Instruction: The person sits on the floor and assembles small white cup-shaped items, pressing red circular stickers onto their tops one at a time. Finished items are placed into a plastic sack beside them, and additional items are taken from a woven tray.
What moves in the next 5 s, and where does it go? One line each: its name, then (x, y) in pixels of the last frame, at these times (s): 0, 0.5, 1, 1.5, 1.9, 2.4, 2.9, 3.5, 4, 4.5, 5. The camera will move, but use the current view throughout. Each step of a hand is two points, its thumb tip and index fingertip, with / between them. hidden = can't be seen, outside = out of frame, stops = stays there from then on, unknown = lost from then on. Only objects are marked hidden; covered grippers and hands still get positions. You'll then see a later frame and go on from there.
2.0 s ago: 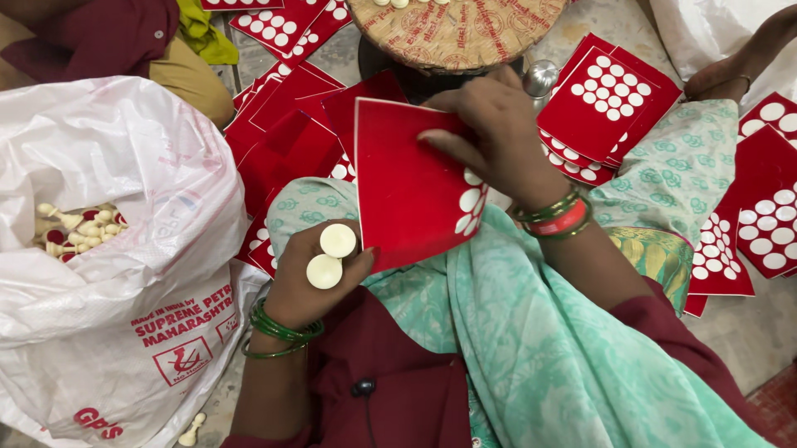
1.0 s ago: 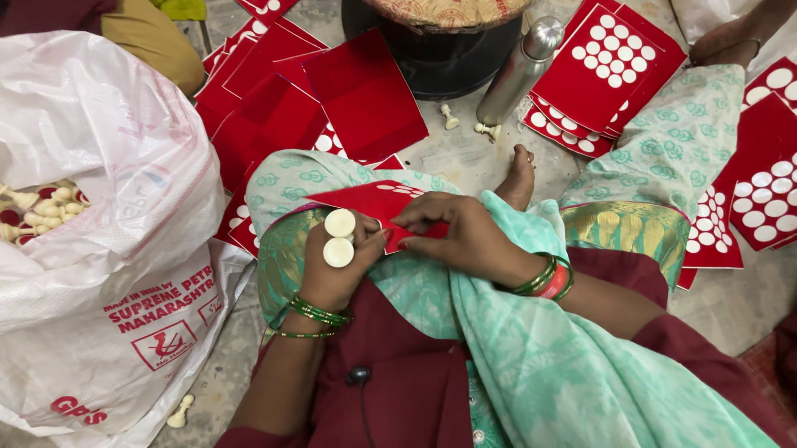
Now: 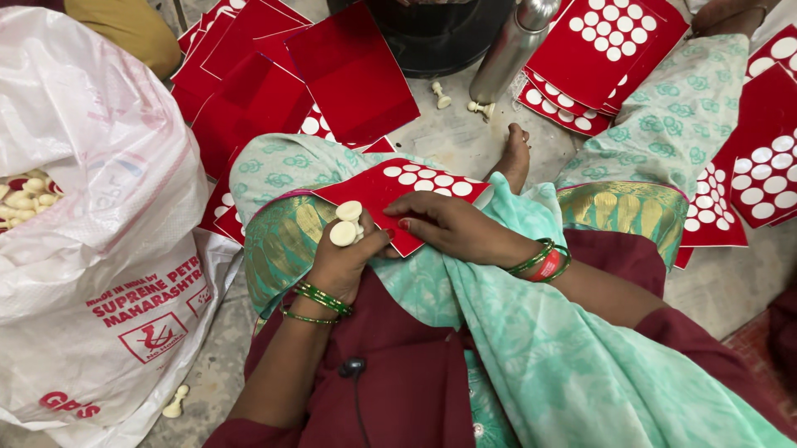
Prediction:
red sticker sheet: (398, 197) (400, 203) (393, 198) (393, 194) (402, 182) (401, 181) (402, 181) (399, 181) (401, 182) (393, 172) (379, 175)
pair of white cup-shaped pieces: (346, 223) (358, 234) (373, 238) (376, 238) (391, 246) (400, 231) (402, 229) (403, 231) (403, 237) (412, 243) (406, 246)
red circular sticker: hidden hidden hidden hidden (444, 191) (396, 245) (396, 244) (396, 246) (398, 251) (412, 257) (407, 260)
left hand: (388, 235)/(369, 239) (405, 241)/(377, 251) (409, 239)/(397, 242) (411, 235)/(399, 235) (418, 240)/(408, 230) (422, 235)/(414, 222) (422, 235)/(418, 219) (423, 235)/(417, 219) (421, 239)/(416, 227) (430, 240)/(420, 222) (431, 244)/(411, 228)
right hand: (405, 225)/(389, 213) (424, 234)/(398, 219) (421, 244)/(394, 220) (426, 227)/(412, 217) (448, 205)/(445, 201) (407, 254)/(407, 252) (407, 260)/(407, 252) (407, 260)/(407, 252) (413, 267)/(398, 253) (428, 256)/(428, 230) (420, 247)/(415, 247)

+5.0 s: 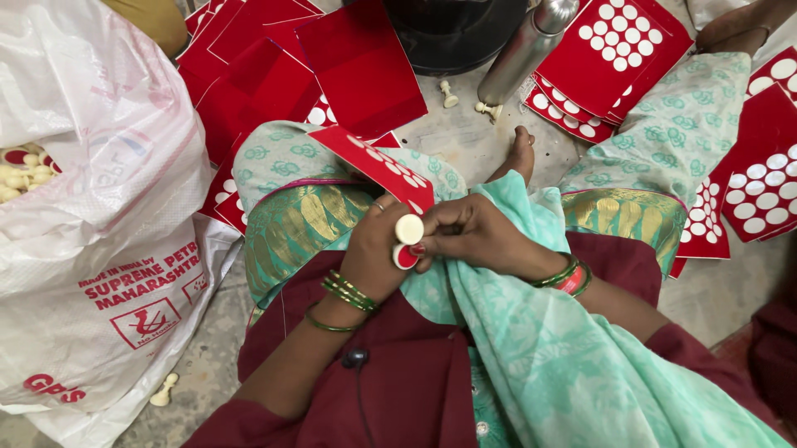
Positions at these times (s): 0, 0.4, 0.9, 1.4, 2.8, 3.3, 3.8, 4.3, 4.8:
red sticker sheet: (384, 171) (415, 178) (403, 168) (386, 159) (387, 190) (402, 177) stops
pair of white cup-shaped pieces: (407, 243) (379, 263) (327, 240) (326, 216) (365, 237) (383, 239) (395, 241) stops
red circular sticker: (407, 256) (376, 277) (329, 257) (331, 230) (367, 250) (382, 253) (395, 255) stops
red circular sticker: hidden hidden hidden hidden hidden (438, 185) (400, 227) stops
left hand: (432, 242)/(413, 225) (426, 253)/(394, 254) (381, 232)/(350, 240) (370, 215)/(360, 218) (404, 231)/(389, 233) (412, 230)/(410, 219) (416, 237)/(419, 213) (416, 235)/(423, 208) (415, 234)/(418, 215)
right hand: (421, 244)/(416, 244) (437, 115)/(421, 53) (388, 107)/(424, 88) (399, 158)/(407, 123) (421, 223)/(414, 214) (452, 197)/(453, 189) (408, 240)/(413, 235) stops

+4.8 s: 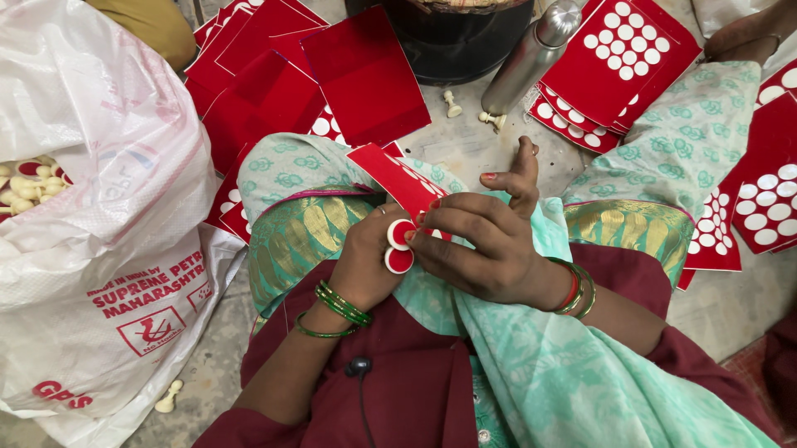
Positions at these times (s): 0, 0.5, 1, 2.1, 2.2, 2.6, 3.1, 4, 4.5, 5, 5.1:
red sticker sheet: (402, 185) (401, 185) (402, 191) (407, 179) (411, 178) (397, 178) (400, 199) (389, 191) (384, 199) (383, 206) (385, 206)
pair of white cup-shaped pieces: (400, 248) (402, 249) (403, 257) (364, 248) (349, 230) (343, 212) (357, 222) (234, 168) hidden hidden hidden
red circular sticker: (400, 260) (401, 262) (401, 271) (362, 262) (351, 244) (348, 225) (361, 237) (240, 181) hidden hidden hidden
red circular sticker: (403, 234) (405, 235) (407, 246) (367, 236) (350, 216) (340, 198) (355, 210) (229, 154) hidden hidden hidden
left hand: (418, 243)/(421, 225) (418, 244)/(419, 229) (421, 256)/(424, 228) (403, 241)/(392, 231) (393, 225)/(382, 216) (383, 211)/(365, 217) (396, 221)/(376, 226) (270, 169)/(262, 173) outside/(53, 5) outside outside
right hand: (409, 254)/(419, 247) (412, 253)/(423, 250) (438, 265)/(418, 235) (374, 126)/(399, 121) (386, 118)/(417, 113) (399, 148)/(412, 117) (415, 236)/(406, 208) (410, 245)/(398, 204) (398, 255)/(385, 221) (401, 265)/(387, 239) (400, 266)/(386, 241)

